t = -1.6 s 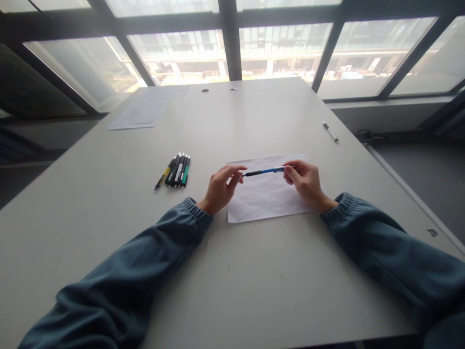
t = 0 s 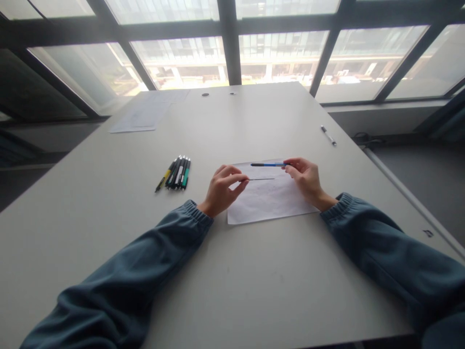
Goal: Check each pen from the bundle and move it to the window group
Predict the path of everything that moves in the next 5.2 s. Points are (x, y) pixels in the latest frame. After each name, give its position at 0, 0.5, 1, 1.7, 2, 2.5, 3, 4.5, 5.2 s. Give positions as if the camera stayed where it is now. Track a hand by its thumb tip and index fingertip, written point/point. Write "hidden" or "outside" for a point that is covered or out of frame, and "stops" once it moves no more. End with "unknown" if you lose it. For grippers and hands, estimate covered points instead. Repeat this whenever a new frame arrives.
blue pen with black grip: (272, 165) (268, 173) stops
thin ink refill: (260, 178) (263, 191) (262, 187) (267, 182) stops
left hand: (247, 180)/(248, 180) (251, 190)/(254, 192) (251, 187)/(254, 187) (248, 184)/(252, 183) (242, 178)/(248, 172) (240, 181)/(248, 174) (237, 172)/(242, 171) (247, 184)/(251, 178) (246, 182)/(246, 183)
right hand: (285, 166)/(284, 163) (281, 175)/(277, 171) (268, 186)/(266, 184) (276, 181)/(273, 184) (275, 181)/(273, 183) (276, 176)/(279, 183) (285, 168)/(279, 170) (279, 173)/(276, 174) (275, 183)/(275, 185)

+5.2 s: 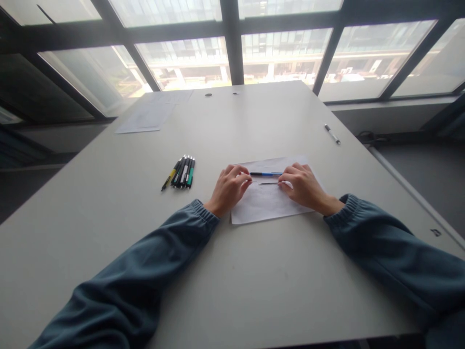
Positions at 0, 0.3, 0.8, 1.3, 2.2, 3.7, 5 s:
left hand: (250, 181)/(251, 182) (251, 181)/(251, 182) (253, 181)/(253, 183) (253, 181)/(253, 183) (257, 182)/(259, 180) (254, 177)/(252, 176) (261, 186)/(262, 184)

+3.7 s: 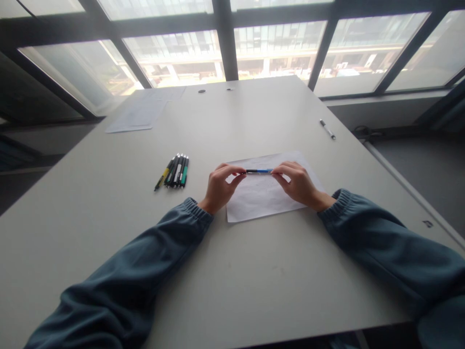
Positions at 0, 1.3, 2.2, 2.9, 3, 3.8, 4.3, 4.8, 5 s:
blue pen with black grip: (265, 171) (265, 171) (265, 170) (283, 159) (283, 159) (268, 171) stops
thin ink refill: (258, 174) (260, 180) (263, 187) (243, 159) (244, 160) hidden hidden hidden hidden
left hand: (247, 174)/(245, 173) (254, 183)/(255, 181) (254, 188)/(255, 190) (235, 164)/(235, 168) (235, 166)/(235, 168) (245, 175)/(245, 176) (248, 177)/(246, 169) (247, 176)/(244, 173) (248, 176)/(244, 174)
right hand: (274, 174)/(272, 178) (270, 182)/(269, 187) (274, 173)/(268, 169) (290, 162)/(285, 161) (290, 162)/(285, 161) (278, 171)/(272, 170) stops

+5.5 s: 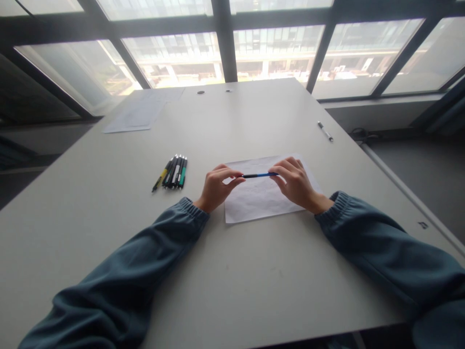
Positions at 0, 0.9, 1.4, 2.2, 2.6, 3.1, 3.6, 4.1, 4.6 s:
left hand: (247, 180)/(243, 176) (248, 182)/(244, 172) (237, 172)/(231, 191) (245, 177)/(242, 176) (250, 184)/(243, 169) (241, 175)/(235, 189) (244, 177)/(242, 176) (238, 174)/(238, 185) (246, 179)/(242, 179)

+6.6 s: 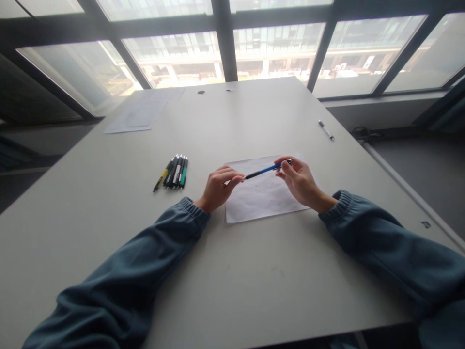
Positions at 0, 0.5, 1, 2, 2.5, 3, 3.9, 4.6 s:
blue pen with black grip: (268, 170) (286, 179) (293, 177) (291, 169) (285, 178) (284, 178) (291, 170) (265, 169)
small silver pen tip cone: hidden (273, 198) (279, 190) (271, 181) hidden hidden (265, 174) hidden
left hand: (243, 177)/(244, 182) (232, 166)/(238, 174) (240, 180)/(248, 171) (252, 189)/(253, 175) (253, 188)/(254, 175) (253, 188)/(254, 175) (249, 182)/(252, 170) (246, 176)/(244, 177)
right hand: (281, 162)/(276, 164) (299, 148)/(298, 166) (297, 151)/(281, 158) (269, 172)/(276, 180) (262, 188)/(272, 187) (264, 188)/(272, 188) (271, 172)/(273, 173) (292, 153)/(271, 166)

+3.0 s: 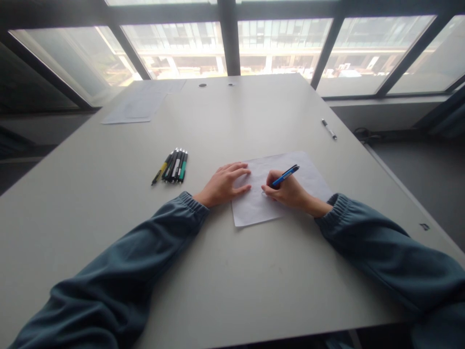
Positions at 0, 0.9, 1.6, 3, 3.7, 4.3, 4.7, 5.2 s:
blue pen with black grip: (282, 178) (289, 171) (263, 169) (254, 166) (321, 132) (319, 140) (320, 138) (323, 134)
small silver pen tip cone: hidden (263, 174) hidden hidden (307, 120) (310, 128) hidden hidden
left hand: (251, 187)/(252, 174) (247, 181)/(250, 169) (244, 175)/(241, 175) (233, 165)/(234, 165) (232, 168)/(235, 169) (234, 170)/(236, 171) stops
right hand: (261, 188)/(270, 188) (269, 172)/(270, 173) (291, 154)/(269, 166) (276, 170)/(273, 172) (334, 142)/(330, 143) (325, 149)/(326, 152) (326, 148)/(324, 150) (326, 141)/(324, 143)

